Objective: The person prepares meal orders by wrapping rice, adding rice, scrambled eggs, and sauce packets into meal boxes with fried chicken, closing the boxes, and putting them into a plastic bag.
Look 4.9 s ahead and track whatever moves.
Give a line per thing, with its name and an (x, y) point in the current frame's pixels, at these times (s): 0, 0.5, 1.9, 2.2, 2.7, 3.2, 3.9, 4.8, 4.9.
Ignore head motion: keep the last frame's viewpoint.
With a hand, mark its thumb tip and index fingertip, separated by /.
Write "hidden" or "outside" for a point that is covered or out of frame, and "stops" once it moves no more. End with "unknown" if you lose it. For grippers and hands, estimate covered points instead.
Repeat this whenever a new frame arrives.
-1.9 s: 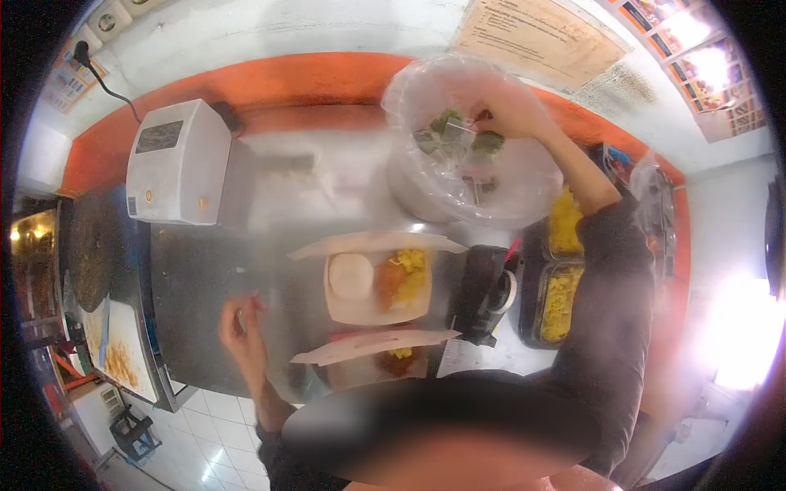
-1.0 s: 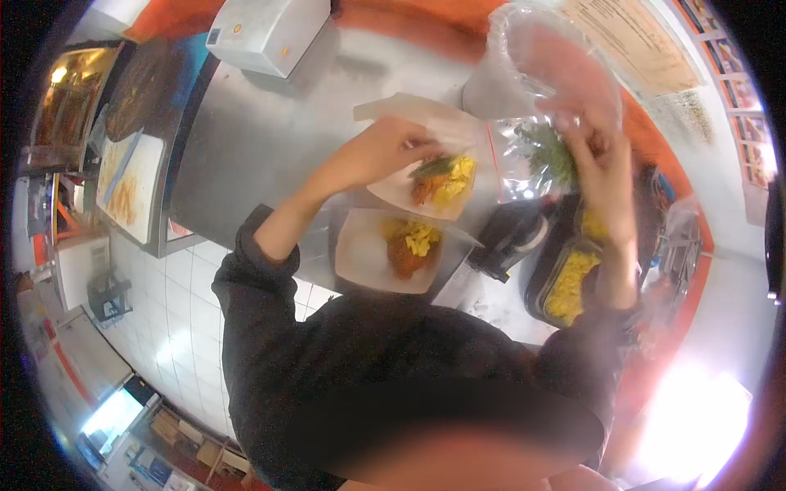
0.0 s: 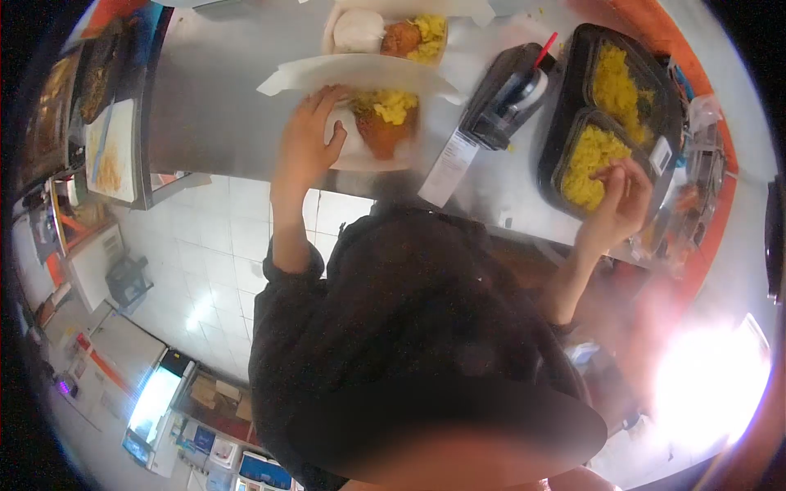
clear zip bag of green herbs: (361, 99) (429, 128) hidden hidden hidden hidden hidden hidden hidden
small zip bag for yellow sauce: hidden hidden (673, 199) (688, 207) (695, 228) (700, 238) (697, 242) (724, 201) (726, 192)
left hand: (338, 120)/(348, 94) (514, 220)/(513, 211) (685, 229)/(685, 225) (686, 217)/(687, 205) (689, 230)/(688, 226) (700, 237)/(699, 236) (699, 241)/(696, 240) (723, 208)/(727, 193) (726, 198)/(728, 184)
right hand: (620, 169)/(623, 158) (660, 263)/(650, 260) (676, 198)/(677, 194) (686, 208)/(685, 207) (703, 227)/(702, 225) (705, 240)/(700, 235) (702, 239)/(705, 233) (728, 163)/(728, 160) (723, 158)/(725, 154)

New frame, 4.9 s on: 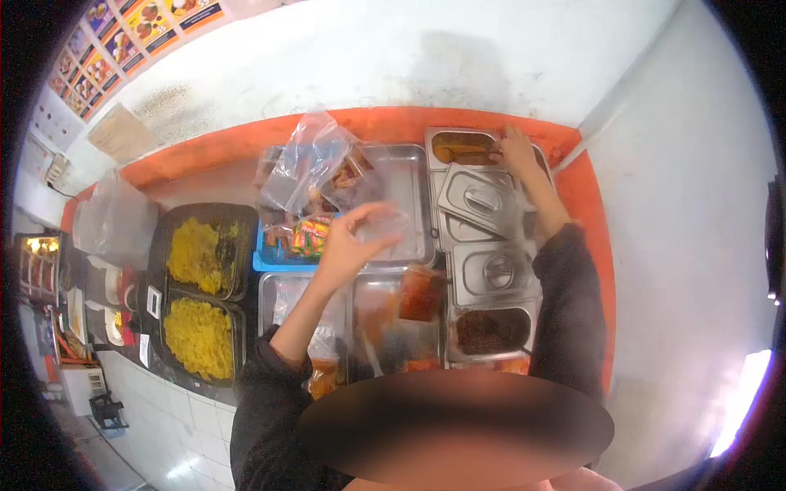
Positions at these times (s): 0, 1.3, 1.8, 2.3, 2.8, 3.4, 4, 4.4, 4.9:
small zip bag for yellow sauce: (386, 228) (435, 135) (443, 137) (447, 140) (444, 141) (445, 141) (445, 141) (446, 140) (441, 146)
small sauce ladle: (464, 150) (473, 131) (479, 132) (461, 114) (456, 122) (456, 122) (455, 118) (461, 114) (470, 152)
left hand: (398, 238)/(392, 206) (452, 144)/(436, 121) (456, 149)/(440, 128) (458, 150)/(442, 132) (458, 149)/(440, 133) (460, 147)/(441, 133) (455, 148)/(439, 133) stops
right hand: (496, 154)/(495, 145) (518, 166)/(515, 160) (523, 168)/(521, 161) (524, 147)/(517, 139) (521, 147)/(516, 139) (523, 144)/(518, 134) (524, 152)/(512, 134) (523, 148)/(518, 137) (485, 161)/(488, 153)

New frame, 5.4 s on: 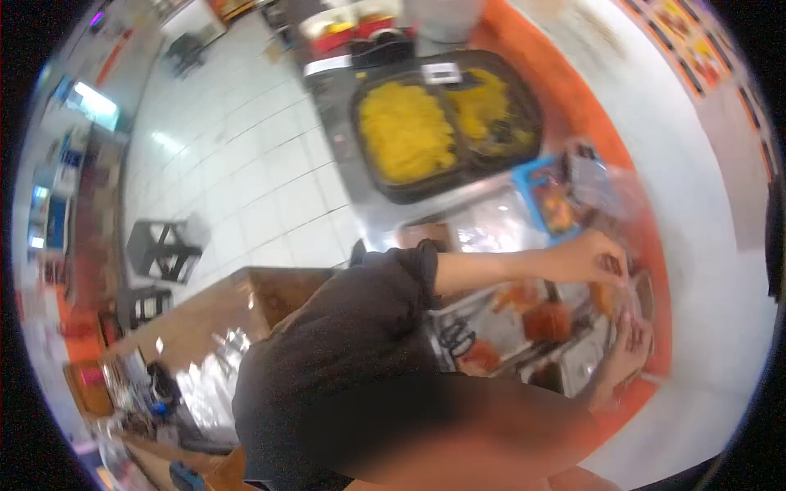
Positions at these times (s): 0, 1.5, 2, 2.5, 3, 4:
small zip bag for yellow sauce: (610, 295) (307, 58) (308, 62) outside (359, 5) hidden
left hand: (619, 291)/(620, 282) (306, 45)/(300, 39) (310, 47)/(300, 34) (311, 47)/(309, 33) (313, 47)/(311, 34) (358, 95)/(361, 86)
right hand: (629, 316)/(628, 314) (308, 58)/(311, 58) (312, 63)/(314, 61) outside outside (497, 225)/(508, 227)

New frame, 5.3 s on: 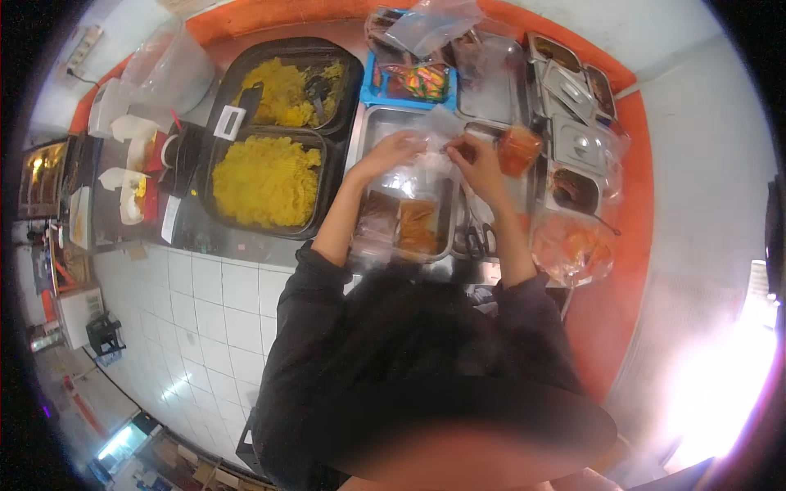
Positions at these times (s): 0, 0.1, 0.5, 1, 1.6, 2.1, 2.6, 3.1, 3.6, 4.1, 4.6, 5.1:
small zip bag for chili sambal: (435, 150) (444, 154) (486, 180) (540, 238) (551, 233) (574, 205) (631, 161) (608, 97) (611, 82) (597, 61) (603, 59) (608, 71)
black serving spoon: hidden hidden hidden hidden hidden hidden (657, 117) (611, 95) (620, 101) (617, 103) stops
left hand: (423, 146)/(427, 137) (428, 149)/(438, 146) (460, 169)/(462, 174) (526, 230)/(521, 227) (540, 246)/(533, 245) (573, 212)/(568, 203) (616, 182)/(637, 164) (614, 95)/(600, 93) (617, 80)/(610, 83) (605, 58)/(592, 62) (611, 58)/(599, 56) (615, 75)/(607, 71)
right hand: (450, 151)/(450, 150) (461, 155)/(462, 152) (509, 184)/(513, 177) (554, 240)/(561, 236) (557, 248)/(546, 246) (576, 219)/(576, 209) (625, 178)/(631, 160) (615, 112)/(618, 112) (626, 115)/(624, 114) (622, 113)/(619, 112) (614, 102)/(612, 100) (615, 110)/(614, 107)

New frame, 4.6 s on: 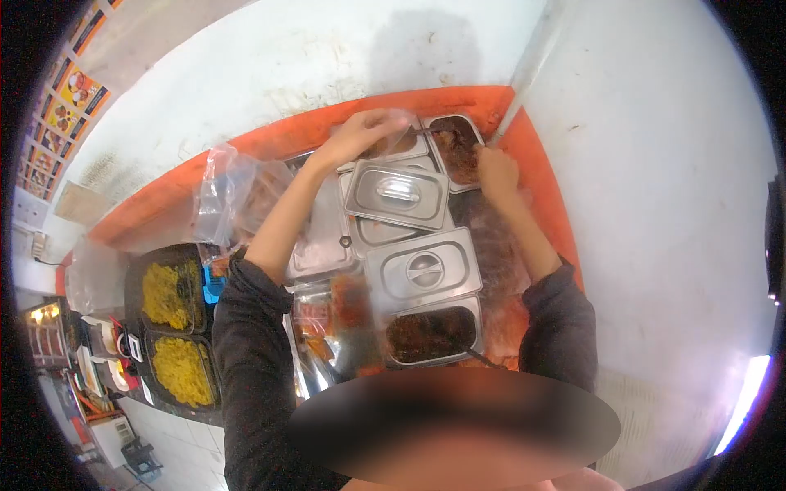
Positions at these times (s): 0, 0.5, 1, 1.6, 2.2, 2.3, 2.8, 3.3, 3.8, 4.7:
small zip bag for chili sambal: (402, 126) (426, 133) (433, 141) (439, 149) (448, 146) (450, 146) (446, 145) (444, 146) (441, 142) (441, 151)
black serving spoon: (464, 160) (465, 164) (477, 139) (466, 153) (457, 135) (457, 135) (472, 123) (468, 136) (470, 151) (456, 143)
left hand: (403, 121)/(404, 119) (432, 137)/(431, 129) (440, 157)/(436, 124) (435, 172)/(445, 141) (460, 156)/(445, 139) (461, 156)/(446, 138) (461, 155)/(443, 136) (455, 156)/(441, 135) (457, 153)/(440, 135) (454, 162)/(436, 134)
right hand: (477, 156)/(476, 154) (484, 168)/(482, 162) (524, 172)/(517, 167) (509, 152)/(504, 149) (501, 136)/(501, 136) (504, 137)/(504, 137) (532, 150)/(525, 138) (526, 171)/(516, 155) (515, 175)/(513, 170) (514, 177)/(508, 161)

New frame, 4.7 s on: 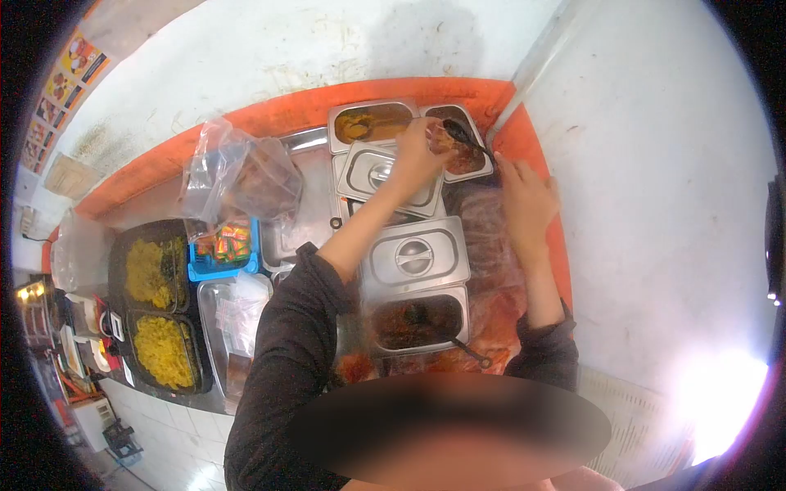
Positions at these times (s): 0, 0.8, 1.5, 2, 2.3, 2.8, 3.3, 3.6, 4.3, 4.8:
small zip bag for chili sambal: (440, 140) (434, 131) (440, 135) (439, 137) (444, 133) (402, 248) (220, 402) (164, 404) (125, 401) (100, 394)
black serving spoon: (458, 133) (462, 163) (462, 124) (465, 112) (454, 136) (423, 204) hidden hidden hidden hidden
left hand: (452, 151)/(436, 122) (445, 145)/(430, 115) (451, 151)/(439, 119) (449, 149)/(436, 121) (455, 146)/(440, 117) (374, 263)/(373, 239) (202, 400)/(198, 394) (148, 397)/(146, 391) (120, 406)/(119, 403) (97, 396)/(97, 394)
right hand: (512, 171)/(507, 155) (499, 174)/(496, 171) (506, 165)/(503, 153) (504, 162)/(502, 148) (467, 157)/(472, 148) (427, 262)/(431, 253) (236, 398)/(238, 393) (168, 399)/(168, 393) (128, 392)/(126, 389) (103, 392)/(102, 388)

